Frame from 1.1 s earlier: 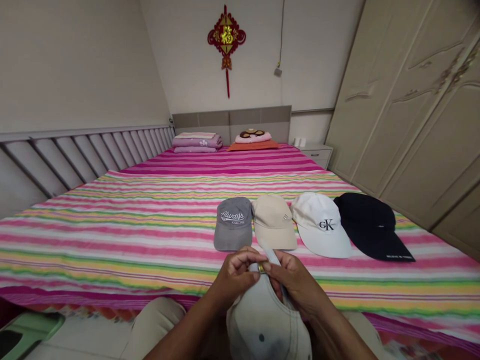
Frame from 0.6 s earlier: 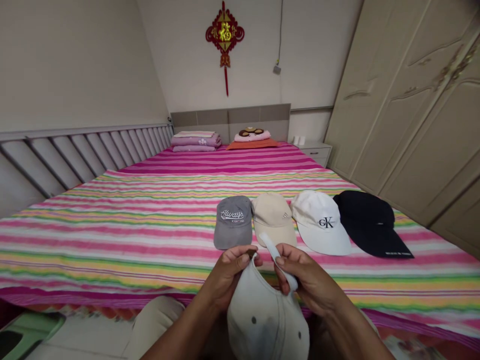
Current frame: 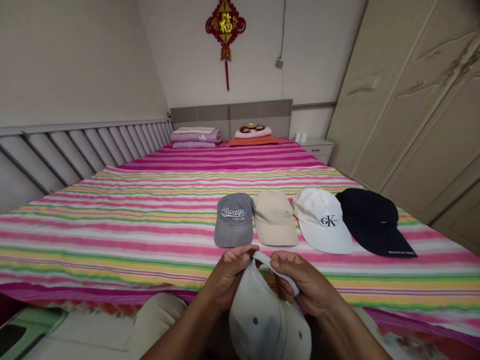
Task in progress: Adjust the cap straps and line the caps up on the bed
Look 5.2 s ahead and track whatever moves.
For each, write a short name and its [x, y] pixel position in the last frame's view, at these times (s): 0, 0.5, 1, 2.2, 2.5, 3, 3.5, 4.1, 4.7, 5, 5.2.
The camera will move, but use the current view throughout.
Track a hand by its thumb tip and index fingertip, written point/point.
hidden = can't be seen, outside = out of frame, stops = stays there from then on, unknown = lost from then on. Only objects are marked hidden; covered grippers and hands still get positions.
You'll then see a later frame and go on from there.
pale blue denim cap: [268, 318] [269, 319] [270, 323] [269, 323] [270, 323] [269, 322] [268, 324] [271, 333] stops
left hand: [251, 257]/[255, 248] [253, 263]/[256, 251] [256, 267]/[259, 259] [258, 270]/[258, 260] [260, 272]/[257, 262] [257, 270]/[255, 260] [257, 269]/[255, 259] [252, 271]/[247, 266] [258, 277]/[258, 280] [255, 279]/[255, 280] [256, 283]/[259, 283]
right hand: [269, 260]/[276, 274] [266, 258]/[273, 276] [266, 265]/[272, 279] [266, 264]/[269, 275] [262, 264]/[268, 271] [261, 273]/[264, 260] [258, 278]/[258, 254] [262, 282]/[259, 283] [266, 266]/[263, 269] [269, 262]/[275, 283] [272, 258]/[275, 277]

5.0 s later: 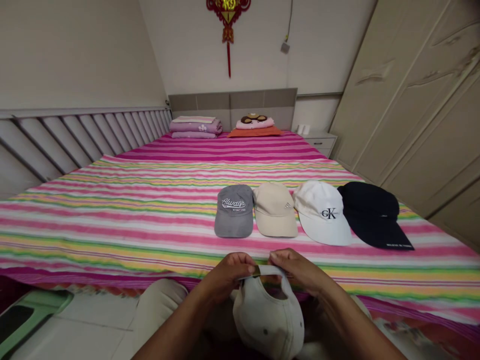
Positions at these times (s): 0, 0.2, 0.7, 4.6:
pale blue denim cap: [268, 315] [270, 315] [271, 316] [261, 275]
left hand: [255, 268]/[255, 268] [256, 272]/[259, 272] [256, 273]/[256, 275] [232, 249]/[248, 247]
right hand: [269, 252]/[274, 272] [273, 248]/[274, 266] [272, 248]/[275, 262] [283, 235]/[270, 241]

